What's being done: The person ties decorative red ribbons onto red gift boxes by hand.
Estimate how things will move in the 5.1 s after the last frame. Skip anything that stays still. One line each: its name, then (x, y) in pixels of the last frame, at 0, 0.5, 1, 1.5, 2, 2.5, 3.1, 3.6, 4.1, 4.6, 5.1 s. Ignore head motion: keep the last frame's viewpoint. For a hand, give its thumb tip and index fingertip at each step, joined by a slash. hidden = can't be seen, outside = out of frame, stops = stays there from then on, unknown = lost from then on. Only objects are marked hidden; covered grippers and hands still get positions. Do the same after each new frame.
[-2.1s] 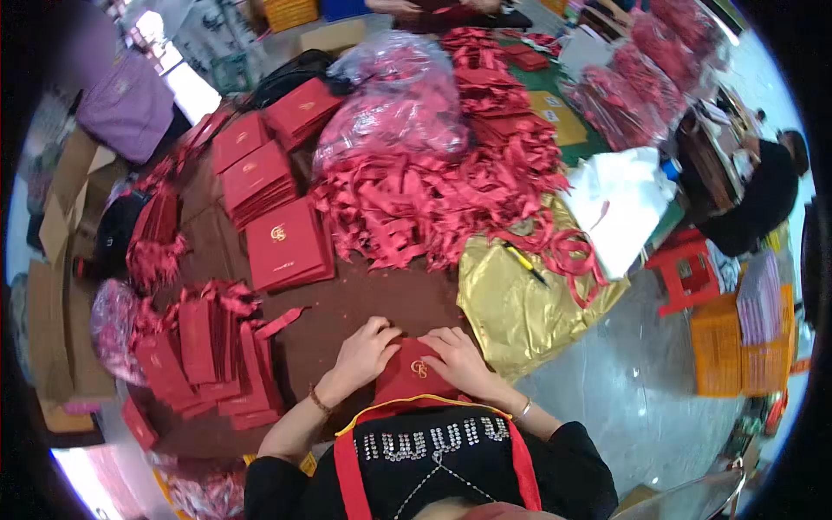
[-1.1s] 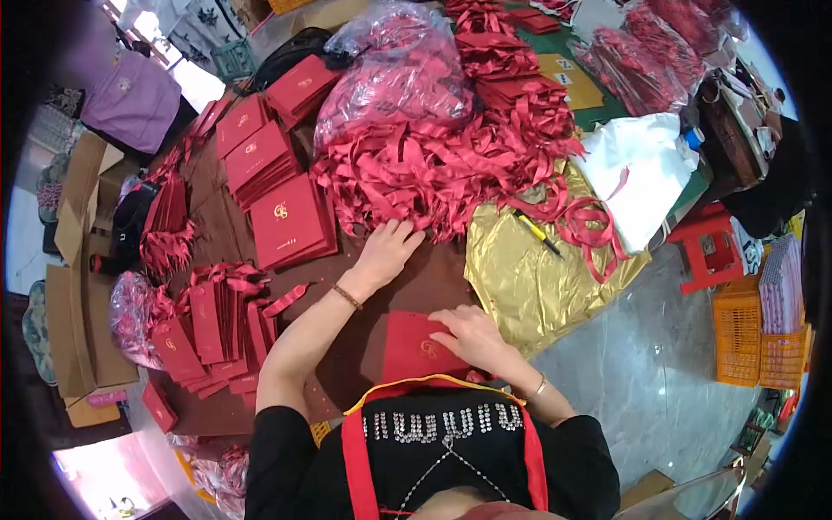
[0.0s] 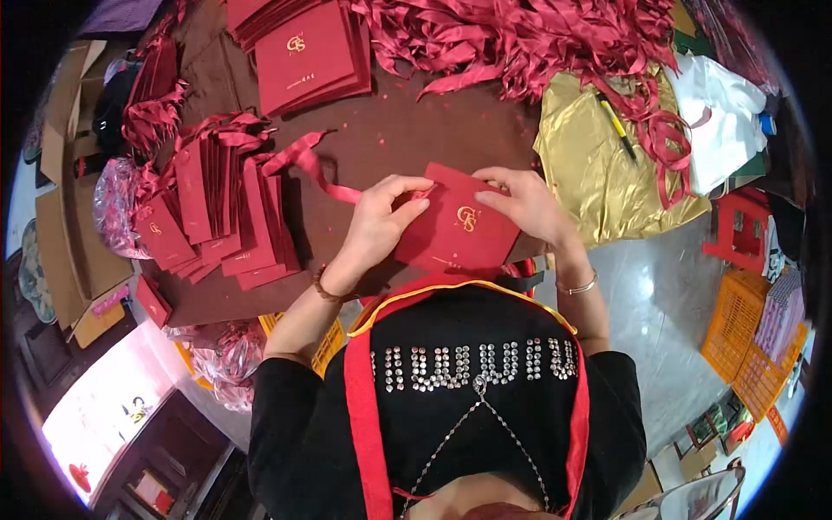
red paper gift bag with gold logo: (460, 224) (457, 225) (456, 225) (456, 225) (456, 227) (473, 224) (473, 227) (467, 228) (434, 230) (416, 241) (420, 244)
red satin ribbon: (335, 190) (329, 210) (328, 207) (330, 207) (331, 208) (328, 197) (332, 197) (330, 198) (413, 196) (396, 214) (410, 211)
left hand: (425, 200)/(427, 185) (424, 201)/(426, 194) (416, 195)/(419, 189) (426, 188)/(427, 180) (432, 194)/(431, 188) (443, 202)/(437, 193) (445, 202)/(441, 194) (447, 203)/(448, 192) (422, 187)/(413, 184) (417, 215)/(417, 221) (428, 218)/(437, 220)
right hand: (482, 197)/(478, 179) (473, 188)/(464, 183) (469, 188)/(447, 187) (465, 191)/(443, 193) (463, 192)/(444, 190) (466, 193)/(452, 180) (467, 203)/(449, 181) (465, 205)/(445, 180) (451, 213)/(440, 186) (443, 232)/(439, 208) (449, 237)/(438, 212)

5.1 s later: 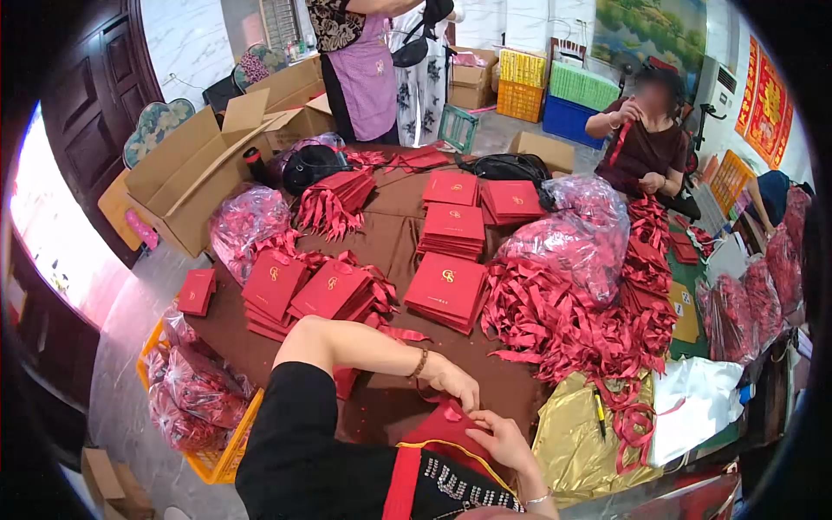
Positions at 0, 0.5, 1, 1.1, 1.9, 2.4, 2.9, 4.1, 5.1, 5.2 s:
red paper gift bag with gold logo: (446, 430) (449, 429) (452, 432) (453, 431) (460, 432) (475, 430) (468, 435) (470, 440) stops
red satin ribbon: (450, 411) (478, 399) (472, 399) (476, 399) (473, 400) (457, 393) (482, 402) (490, 398) stops
left hand: (459, 419)/(461, 426) (499, 357)/(498, 365) (455, 411)/(463, 399) (455, 417)/(465, 402) (449, 422)/(471, 382) (403, 400)/(421, 391) (449, 392)/(458, 397) (483, 427)/(481, 426) stops
right hand: (470, 431)/(470, 416) (467, 429)/(464, 414) (477, 430)/(485, 419) (479, 435)/(488, 425) (488, 445)/(496, 437) (513, 425)/(515, 421) (505, 437)/(506, 433) (495, 438)/(494, 435) stops

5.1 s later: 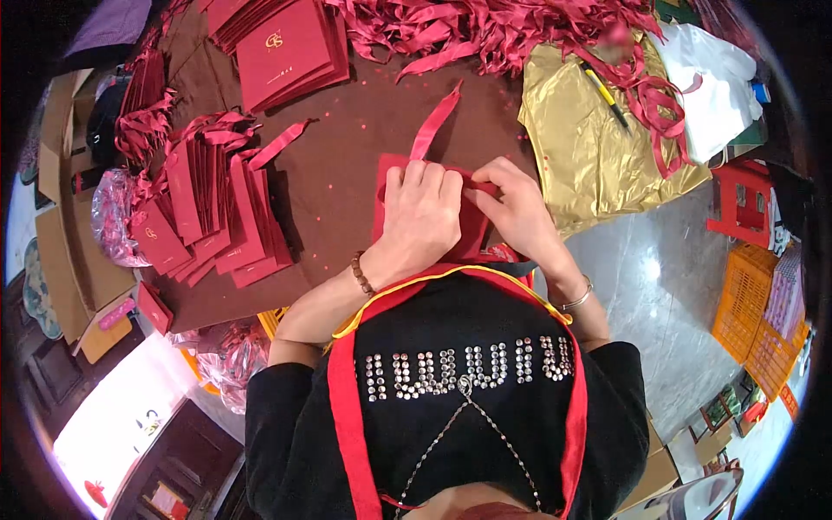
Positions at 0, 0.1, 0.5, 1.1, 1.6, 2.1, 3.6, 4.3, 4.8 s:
red paper gift bag with gold logo: (449, 214) (450, 214) (423, 209) (418, 196) (430, 205) (432, 203) (394, 225) (401, 218) (414, 226)
red satin ribbon: (426, 136) (429, 135) (433, 129) (433, 130) (425, 137) (420, 132) (439, 183) (434, 178) (429, 168)
left hand: (452, 192)/(450, 191) (449, 195)/(450, 193) (459, 204)/(455, 181) (466, 192)/(458, 186) (461, 205)/(459, 196) (454, 201)/(452, 192) (452, 90)/(446, 93) (435, 136)/(431, 120) (415, 189)/(417, 185)
right hand: (472, 192)/(475, 181) (473, 192)/(477, 181) (478, 190)/(479, 179) (474, 182)/(475, 177) (478, 189)/(475, 179) (472, 195)/(469, 180) (444, 207)/(446, 203) (443, 194)/(445, 192) (440, 190)/(437, 189)

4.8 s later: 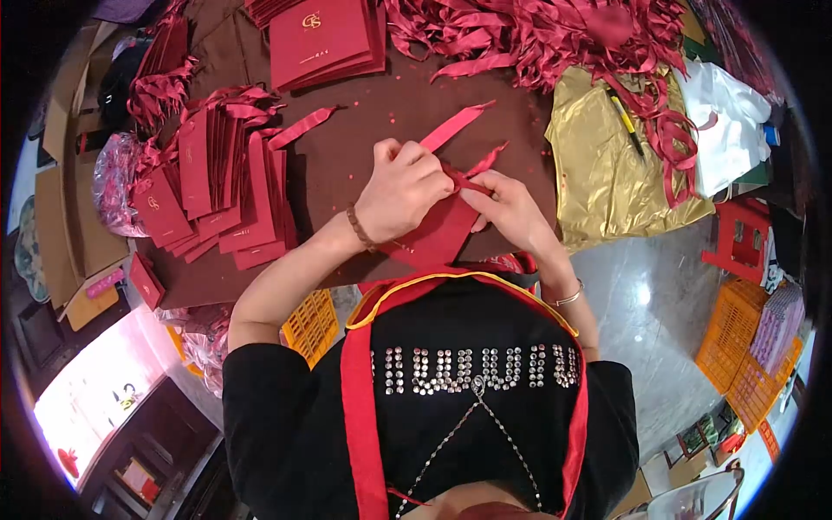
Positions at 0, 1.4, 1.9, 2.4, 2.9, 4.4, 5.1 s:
red paper gift bag with gold logo: (434, 226) (413, 223) (400, 229) (402, 226) (404, 206) (455, 186) (455, 186)
red satin ribbon: (458, 172) (435, 195) (433, 191) (402, 136) (431, 179) (449, 118) (441, 117)
left hand: (441, 190)/(443, 186) (423, 159)/(423, 155) (481, 170)/(469, 168) (510, 180)/(498, 176) (359, 158)/(353, 131) outside unknown
right hand: (464, 194)/(459, 193) (463, 193)/(461, 196) (450, 202)/(444, 204) (454, 203)/(446, 192) (467, 196)/(465, 198) (482, 162)/(488, 130) (461, 169)/(457, 135)

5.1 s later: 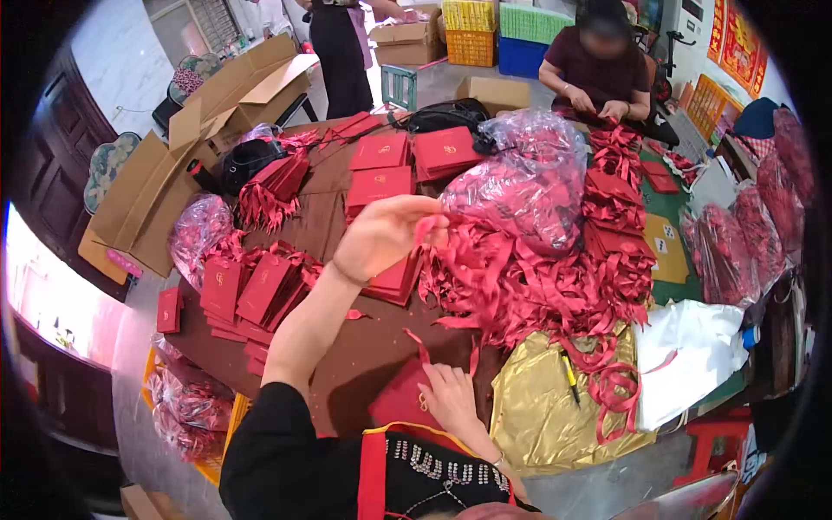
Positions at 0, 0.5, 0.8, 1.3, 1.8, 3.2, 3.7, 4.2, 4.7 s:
red paper gift bag with gold logo: (413, 396) (407, 399) (424, 403) (415, 408) (412, 410) (415, 417) (416, 422) (410, 418) (398, 419)
red satin ribbon: (422, 351) (415, 347) (436, 345) (425, 349) (418, 351) (417, 357) (414, 355) (413, 345) (459, 383)
red satin ribbon: (432, 240) (355, 298) (380, 366) (353, 351) (358, 349) (365, 347) (365, 353) (366, 336) (358, 368)
left hand: (418, 228)/(441, 203) (349, 292)/(347, 293) (387, 326)/(399, 334) (397, 382)/(400, 377) (403, 378)/(405, 374) (408, 387)/(411, 384) (408, 393)/(411, 389) (415, 380)/(414, 374) (395, 379)/(401, 378)
right hand: (422, 388)/(427, 366) (419, 383)/(423, 360) (440, 379)/(443, 369) (436, 382)/(430, 375) (430, 381)/(421, 377) (426, 389)/(421, 382) (424, 390)/(420, 381) (419, 389)/(418, 382) (388, 394)/(401, 387)

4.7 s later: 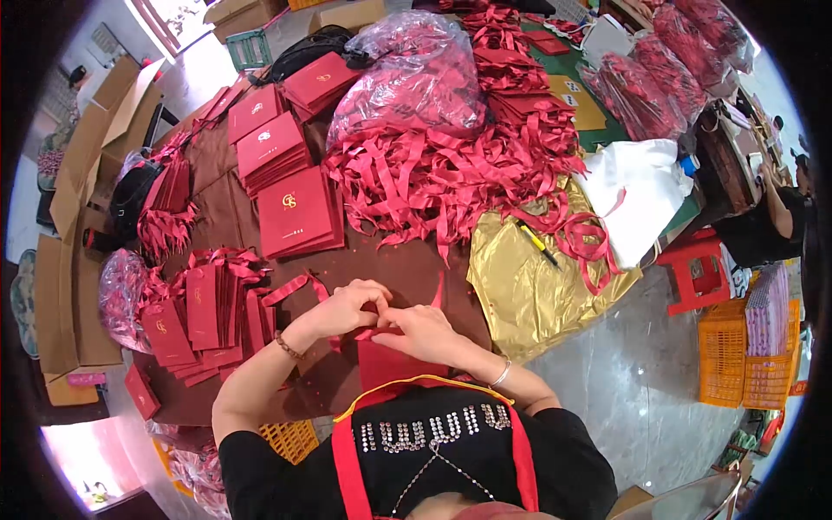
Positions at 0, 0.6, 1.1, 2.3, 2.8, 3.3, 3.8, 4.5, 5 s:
red paper gift bag with gold logo: (400, 360) (389, 369) (386, 368) (392, 358) (389, 357) (394, 352) (396, 353) (406, 350) (410, 352)
red satin ribbon: (438, 294) (422, 302) (421, 300) (374, 296) (383, 299) (375, 301) (380, 303) (389, 299) (391, 299)
red satin ribbon: (333, 331) (341, 341) (347, 343) (335, 289) (352, 313) (368, 344) (336, 336) (368, 331) (356, 331)
left hand: (374, 323)/(379, 318) (361, 342)/(382, 332) (360, 342)/(362, 346) (370, 335)/(366, 324) (358, 353)/(355, 347) (358, 387)/(371, 370) (308, 365)/(319, 345) (399, 349)/(400, 344) (407, 335)/(403, 333)
right hand: (377, 341)/(385, 327) (371, 354)/(374, 342) (371, 355)/(372, 337) (387, 334)/(378, 322) (384, 333)/(375, 320) (419, 324)/(416, 306) (424, 331)/(426, 316) (426, 328)/(427, 327) (431, 327)/(426, 328)

